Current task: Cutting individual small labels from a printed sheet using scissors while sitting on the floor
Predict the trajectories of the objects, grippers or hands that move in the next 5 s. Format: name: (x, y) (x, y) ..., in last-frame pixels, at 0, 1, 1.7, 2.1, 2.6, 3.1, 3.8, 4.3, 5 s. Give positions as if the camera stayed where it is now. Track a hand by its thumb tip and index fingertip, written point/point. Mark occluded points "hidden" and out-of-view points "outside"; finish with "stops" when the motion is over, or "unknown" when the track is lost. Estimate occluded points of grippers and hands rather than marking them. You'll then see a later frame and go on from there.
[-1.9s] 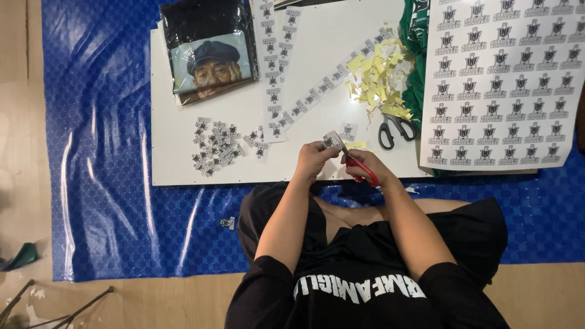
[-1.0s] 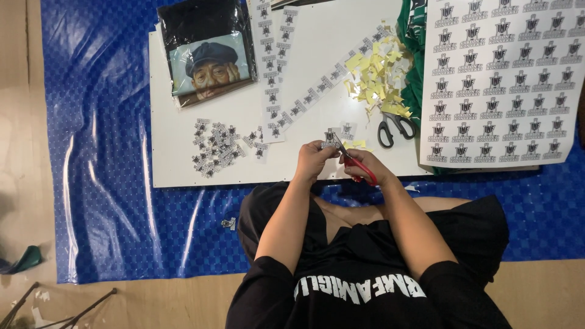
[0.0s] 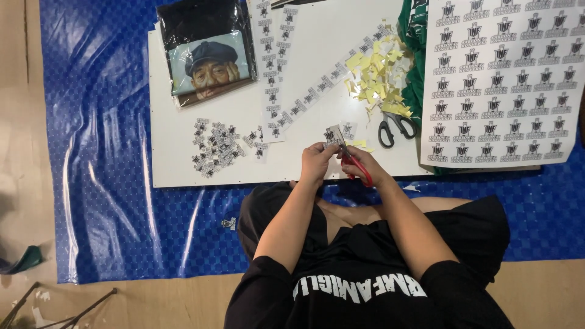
right hand: (340, 167)/(337, 157) (340, 164)/(339, 159) (341, 162)/(341, 158) (344, 163)/(343, 161) (345, 167)/(343, 163) (345, 169)/(341, 164) (344, 171)/(343, 166) stops

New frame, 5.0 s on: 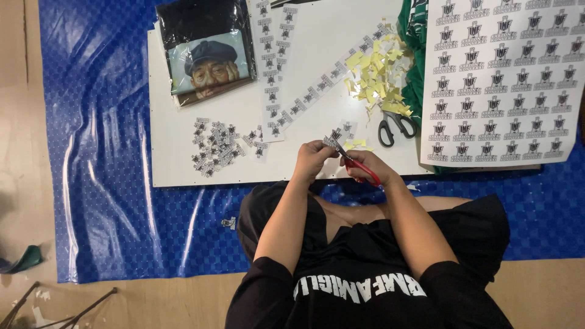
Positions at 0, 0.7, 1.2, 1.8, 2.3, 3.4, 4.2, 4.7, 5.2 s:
left hand: (336, 148)/(336, 151) (336, 148)/(335, 150) (334, 149)/(334, 148) (335, 149)/(335, 151) (345, 149)/(344, 150) (351, 153)/(347, 155) (341, 151)/(338, 153) (335, 142)/(334, 146) (339, 145)/(338, 146)

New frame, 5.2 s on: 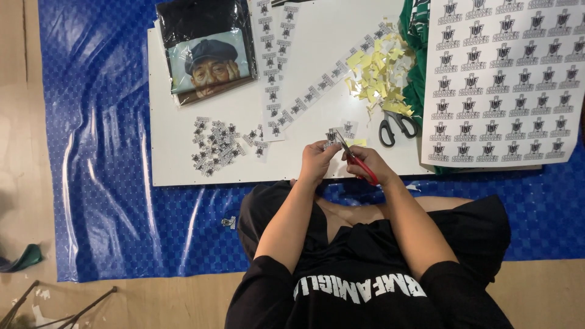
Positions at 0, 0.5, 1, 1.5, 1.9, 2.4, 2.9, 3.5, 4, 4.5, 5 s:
left hand: (340, 146)/(338, 147) (337, 150)/(335, 147) (341, 147)/(339, 146) (337, 149)/(334, 155) (333, 152)/(334, 156) (331, 155)/(334, 158) (332, 155)/(334, 158) (335, 150)/(336, 153) (334, 151)/(334, 156) stops

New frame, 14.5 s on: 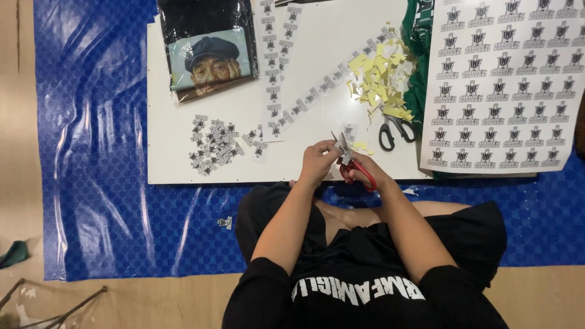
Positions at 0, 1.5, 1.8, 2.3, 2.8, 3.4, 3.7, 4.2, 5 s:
left hand: (338, 152)/(337, 157) (350, 154)/(346, 161) (352, 155)/(347, 162) (351, 153)/(348, 157) (337, 146)/(338, 148) (337, 147)/(339, 149) (337, 147)/(339, 149) (340, 148)/(341, 150) (341, 153)/(340, 151)

